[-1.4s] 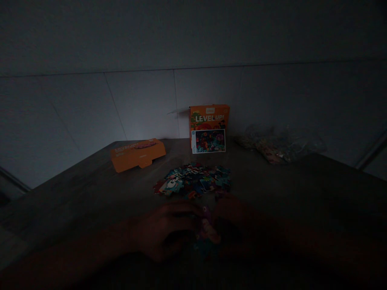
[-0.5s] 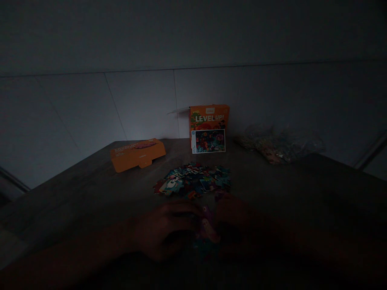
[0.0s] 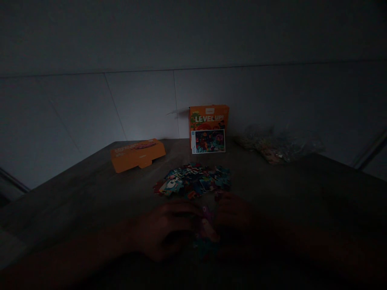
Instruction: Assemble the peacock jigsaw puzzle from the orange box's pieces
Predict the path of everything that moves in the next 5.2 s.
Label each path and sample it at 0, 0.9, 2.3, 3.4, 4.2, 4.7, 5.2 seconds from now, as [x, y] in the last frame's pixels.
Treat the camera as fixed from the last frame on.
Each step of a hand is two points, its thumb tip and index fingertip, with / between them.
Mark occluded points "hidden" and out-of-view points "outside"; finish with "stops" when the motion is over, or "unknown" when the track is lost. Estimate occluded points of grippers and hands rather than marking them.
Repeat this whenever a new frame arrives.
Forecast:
left hand: [185, 240]/[207, 236] [184, 240]/[209, 230] [182, 238]/[197, 241] [190, 244]/[192, 244] [183, 247]/[188, 247] [184, 249]/[206, 224] [187, 249]/[210, 239]
right hand: [219, 257]/[216, 236] [224, 255]/[213, 239] [216, 223]/[215, 224] [215, 221]/[215, 226] [215, 221]/[215, 225] [214, 220]/[214, 223] [216, 221]/[209, 217]

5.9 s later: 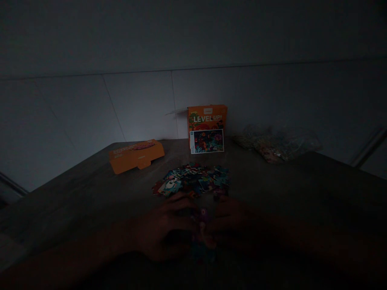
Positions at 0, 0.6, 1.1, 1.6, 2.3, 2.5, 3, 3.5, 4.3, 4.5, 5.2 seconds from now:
white and light blue puzzle piece: [169, 186] [169, 186] [169, 186] [177, 196] [191, 212] [190, 209] [191, 208] [193, 212] [194, 198] [195, 197] [201, 210]
left hand: [186, 250]/[208, 239] [185, 249]/[211, 239] [187, 250]/[203, 241] [174, 194]/[173, 182] [184, 220]/[196, 201] [186, 223]/[195, 199] [184, 220]/[197, 195] [184, 218]/[199, 201] [186, 222]/[199, 193] [188, 225]/[198, 191] [194, 239]/[212, 228]
right hand: [215, 240]/[212, 246] [214, 240]/[202, 238] [217, 237]/[214, 243] [219, 228]/[220, 236] [217, 236]/[197, 213] [216, 235]/[197, 212] [217, 232]/[199, 213] [218, 236]/[200, 221] [219, 222]/[202, 208] [219, 221]/[202, 206] [217, 215]/[211, 216]

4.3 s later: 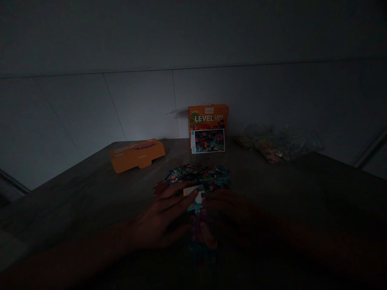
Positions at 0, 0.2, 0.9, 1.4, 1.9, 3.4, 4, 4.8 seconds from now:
white and light blue puzzle piece: [195, 197] [196, 197] [202, 210] [219, 205] [216, 212] hidden hidden hidden
teal puzzle piece with a white tip: [176, 184] [176, 184] [176, 184] [176, 184] [176, 184] [178, 186] [166, 173] hidden
left hand: [187, 222]/[200, 192] [188, 225]/[199, 191] [195, 238]/[213, 228] [195, 243]/[206, 240] [195, 241]/[207, 237] [180, 197]/[178, 181] [173, 180]/[164, 168] [176, 190]/[182, 189]
right hand: [220, 222]/[204, 207] [220, 222]/[203, 206] [219, 215]/[212, 216] [224, 196]/[217, 198] [218, 225]/[208, 208] [221, 188]/[219, 178] stops

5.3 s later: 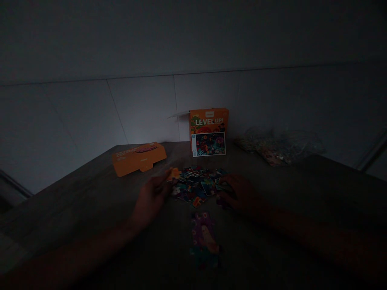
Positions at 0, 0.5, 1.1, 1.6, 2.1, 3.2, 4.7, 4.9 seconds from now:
turquoise puzzle piece: hidden [171, 180] [171, 188] [163, 177] [158, 184] stops
left hand: [172, 185]/[172, 174] [169, 176]/[165, 192] [171, 196]/[173, 178] [163, 184]/[162, 173] [183, 207]/[191, 190] [182, 209]/[191, 196] [184, 208]/[186, 197] [185, 208]/[186, 196]
right hand: [222, 193]/[219, 183] [222, 193]/[219, 184] [222, 193]/[219, 183] [222, 193]/[219, 183] [219, 195]/[211, 184] [220, 201]/[215, 191] [218, 199]/[213, 193] [218, 198]/[214, 193]

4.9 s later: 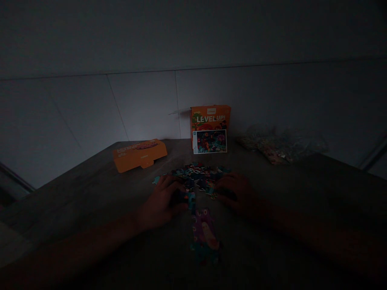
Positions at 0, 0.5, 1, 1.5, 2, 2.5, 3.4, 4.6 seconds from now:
joined purple, pink and teal puzzle section: [206, 236] [206, 236] [206, 236] [206, 236] [207, 238] [211, 243] [217, 247] [219, 250]
dark blue and purple puzzle piece: [192, 201] [193, 199] [200, 210] [219, 204] [215, 213] [212, 204] [209, 204] [209, 208]
left hand: [186, 204]/[187, 193] [184, 201]/[185, 200] [187, 212]/[196, 206] [194, 238]/[209, 228] [192, 239]/[209, 233] [192, 242]/[204, 241] [187, 246]/[208, 241] [188, 248]/[209, 243]
right hand: [218, 195]/[214, 190] [219, 210]/[206, 204] [220, 226]/[201, 221] [225, 196]/[219, 199] [220, 209]/[210, 203] [219, 206]/[211, 190] [217, 207]/[202, 192] [220, 218]/[213, 215]

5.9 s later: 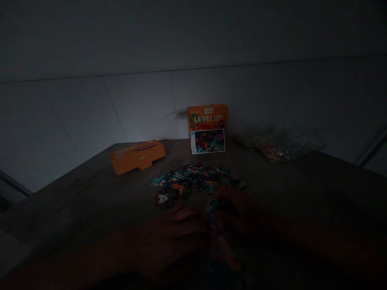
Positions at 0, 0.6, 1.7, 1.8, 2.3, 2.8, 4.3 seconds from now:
joined purple, pink and teal puzzle section: [223, 252] [206, 235] [207, 235] [207, 235] [207, 243] [204, 236] [207, 238]
dark blue and purple puzzle piece: [212, 207] [215, 216] [213, 221] [213, 221] [207, 214] [188, 221] [191, 225]
left hand: [194, 266]/[217, 248] [192, 237]/[197, 237] [190, 252]/[202, 232] [190, 251]/[202, 232] [190, 253]/[217, 241] [177, 221]/[185, 224] [182, 231]/[195, 216]
right hand: [219, 212]/[215, 202] [219, 209]/[210, 206] [219, 218]/[212, 218] [219, 219]/[212, 218] [218, 226]/[206, 206] [218, 232]/[207, 223] [219, 229]/[215, 231]

